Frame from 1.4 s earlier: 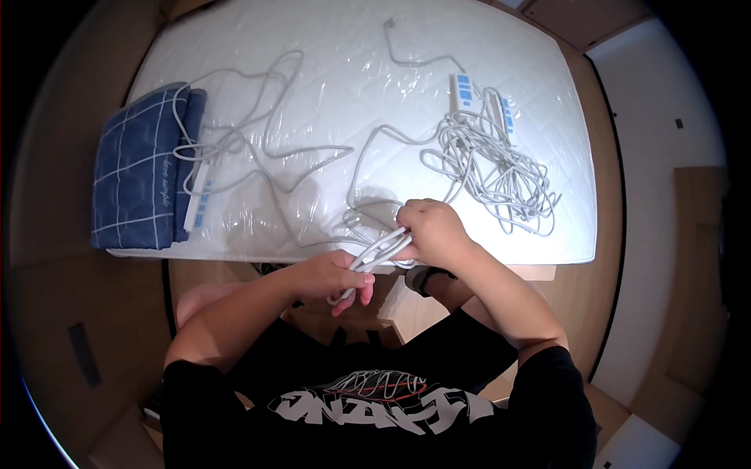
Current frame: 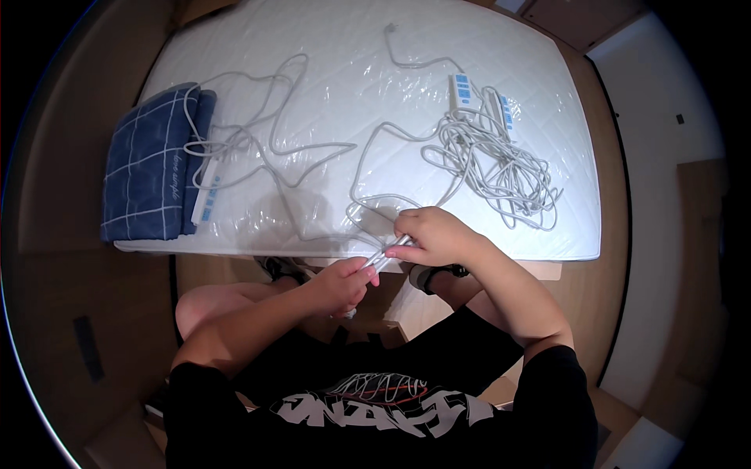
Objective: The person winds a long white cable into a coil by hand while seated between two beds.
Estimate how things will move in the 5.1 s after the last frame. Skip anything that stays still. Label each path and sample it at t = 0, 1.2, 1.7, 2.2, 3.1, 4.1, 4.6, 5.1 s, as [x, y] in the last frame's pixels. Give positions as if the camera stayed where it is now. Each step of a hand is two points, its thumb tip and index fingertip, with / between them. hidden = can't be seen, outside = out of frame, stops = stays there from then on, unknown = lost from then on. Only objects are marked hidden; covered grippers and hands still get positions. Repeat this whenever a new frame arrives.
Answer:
long white power strip cable: [383, 254] [378, 262] [384, 250] [382, 248] [374, 251] [376, 237] [392, 251] [393, 244]
left hand: [372, 270]/[373, 285] [369, 274]/[349, 298] [363, 269]/[341, 296] [362, 267]/[343, 294] [372, 264]/[358, 284] [379, 267]/[379, 290] [398, 284]/[384, 305] [399, 275]/[402, 266]
right hand: [391, 257]/[408, 242] [390, 243]/[402, 239] [416, 217]/[400, 223] [408, 212]/[397, 223] [388, 265]/[374, 231] [404, 208]/[395, 213] [374, 248]/[376, 238] [371, 234]/[375, 225]

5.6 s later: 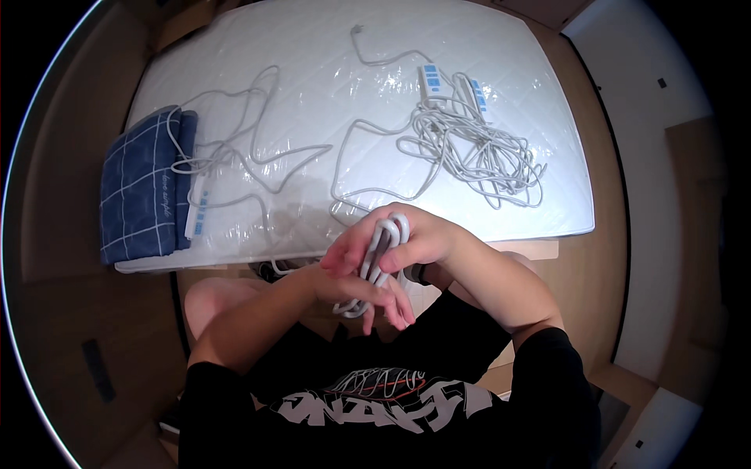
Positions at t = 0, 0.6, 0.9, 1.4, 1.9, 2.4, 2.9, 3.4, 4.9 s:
long white power strip cable: [377, 260] [386, 225] [388, 216] [388, 226] [386, 243] [384, 241] [386, 235] [373, 211] [287, 224]
left hand: [395, 298]/[392, 318] [397, 256]/[384, 241] [391, 246]/[377, 261] [398, 256]/[382, 259] [385, 276]/[394, 277] [402, 279]/[391, 282] [397, 257]/[386, 269] [384, 243]/[369, 265] [305, 225]/[316, 244]
right hand: [378, 257]/[344, 241] [389, 157]/[391, 183] [399, 154]/[398, 162] [419, 139]/[405, 166] [416, 142]/[424, 188] [421, 135]/[417, 176] [415, 138]/[411, 177] [430, 136]/[404, 155] [330, 197]/[344, 215]

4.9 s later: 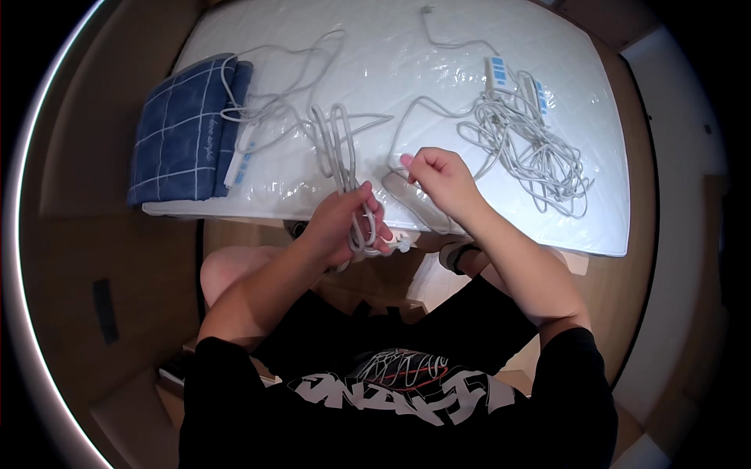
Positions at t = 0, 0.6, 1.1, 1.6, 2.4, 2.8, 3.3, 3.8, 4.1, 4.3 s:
long white power strip cable: [349, 182] [329, 254] [367, 260] [419, 223] [409, 209] [394, 230] [359, 176] [354, 200] [348, 187] [353, 190]
left hand: [366, 187]/[375, 208] [351, 258]/[340, 291] [391, 275]/[388, 283] [431, 273]/[419, 281] [438, 289]/[444, 290] [414, 217]/[421, 192] [338, 132]/[351, 131] [310, 129]/[320, 138] [277, 120]/[288, 137] [285, 117]/[293, 140]
right hand: [398, 164]/[408, 185] [300, 203]/[306, 212] [329, 207]/[356, 199] [395, 208]/[408, 178] [392, 210]/[398, 188] [380, 230]/[385, 206] [375, 229]/[385, 210] [380, 238]/[407, 234] [395, 232]/[404, 229] [404, 208]/[397, 230]

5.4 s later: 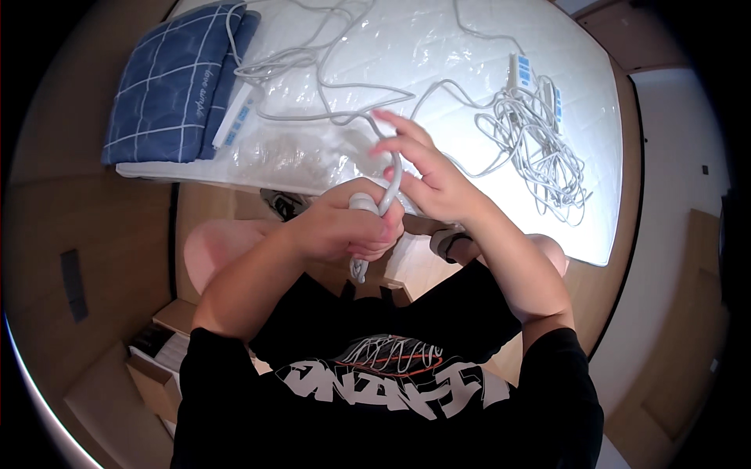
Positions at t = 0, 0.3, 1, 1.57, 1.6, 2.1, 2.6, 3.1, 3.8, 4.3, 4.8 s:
long white power strip cable: [366, 217] [351, 169] [372, 192] [359, 184] [360, 181] [370, 183] [412, 185] [400, 174] [387, 199] [376, 195] [392, 210]
left hand: [390, 230]/[367, 238] [396, 171]/[365, 168] [351, 117]/[355, 145] [373, 181]/[365, 155] [367, 185]/[369, 153] [358, 146]/[351, 147] [365, 104]/[413, 98] [412, 133]/[390, 134] [400, 155]/[395, 170] [428, 205]/[419, 185] [438, 206]/[433, 201]
right hand: [393, 178]/[386, 139] [370, 215]/[376, 200] [380, 214]/[392, 164] [369, 215]/[393, 199] [369, 216]/[394, 199] [379, 213]/[401, 204] [425, 204]/[428, 188] [407, 209]/[413, 197] [378, 233]/[388, 212] [380, 232]/[386, 215] [386, 234]/[380, 213]

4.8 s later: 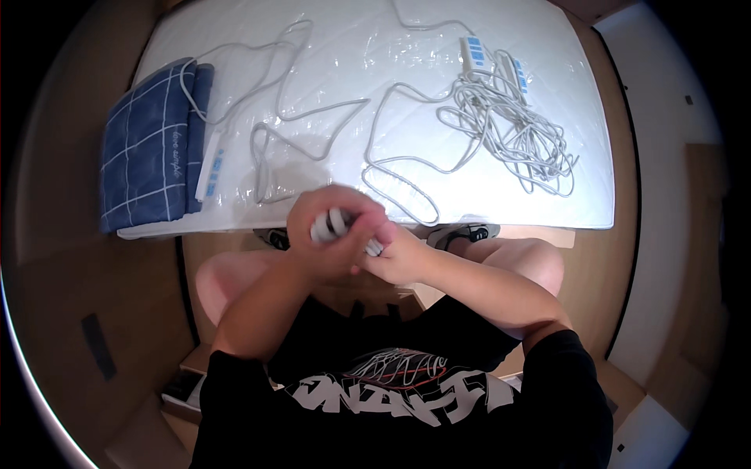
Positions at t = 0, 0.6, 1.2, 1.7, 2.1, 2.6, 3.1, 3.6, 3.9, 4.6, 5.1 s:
long white power strip cable: [346, 231] [356, 226] [359, 250] [349, 245] [344, 257] [353, 251] [357, 215] [300, 191] [321, 204] [318, 196] [323, 195]
left hand: [382, 219]/[374, 216] [366, 255]/[376, 216] [360, 233]/[359, 228] [364, 245]/[356, 242] [358, 250]/[350, 257] [349, 237]/[342, 248] [403, 243]/[372, 183] [296, 160]/[309, 199] [296, 151]/[307, 180] [327, 167]/[338, 170] [344, 170]/[353, 180]
right hand: [352, 253]/[342, 235] [354, 265]/[343, 239] [351, 267]/[351, 255] [350, 277]/[350, 263] [348, 285]/[345, 266] [356, 265]/[365, 239] [365, 242]/[374, 223] [377, 198]/[378, 209] [375, 208]/[369, 206] [365, 247]/[361, 224] [341, 263]/[350, 239]

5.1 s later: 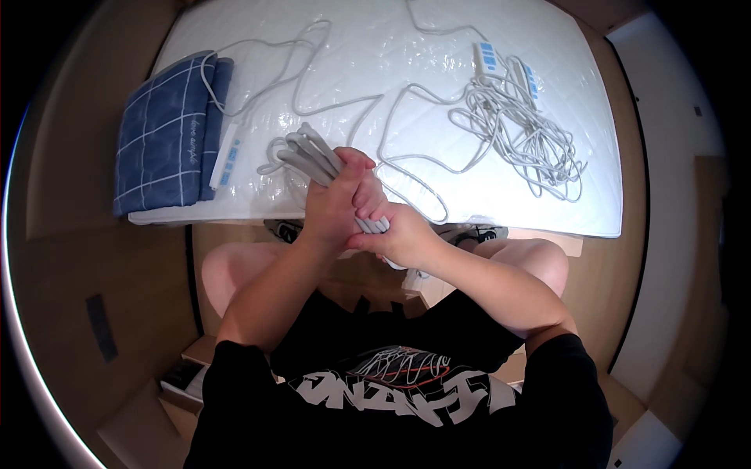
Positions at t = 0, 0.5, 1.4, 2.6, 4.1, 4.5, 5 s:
long white power strip cable: [334, 182] [350, 188] [330, 192] [329, 198] [371, 192] [346, 197] [344, 195]
left hand: [356, 156]/[364, 167] [381, 183]/[391, 169] [342, 166]/[342, 156] [333, 160]/[338, 145] [387, 188]/[387, 157] [343, 158]/[344, 149] [355, 159]/[337, 154]
right hand: [349, 250]/[359, 229] [353, 242]/[368, 218] [344, 250]/[360, 211] [346, 194]/[346, 142] [373, 216]/[369, 171] [367, 252]/[364, 227] [345, 238]/[353, 227]

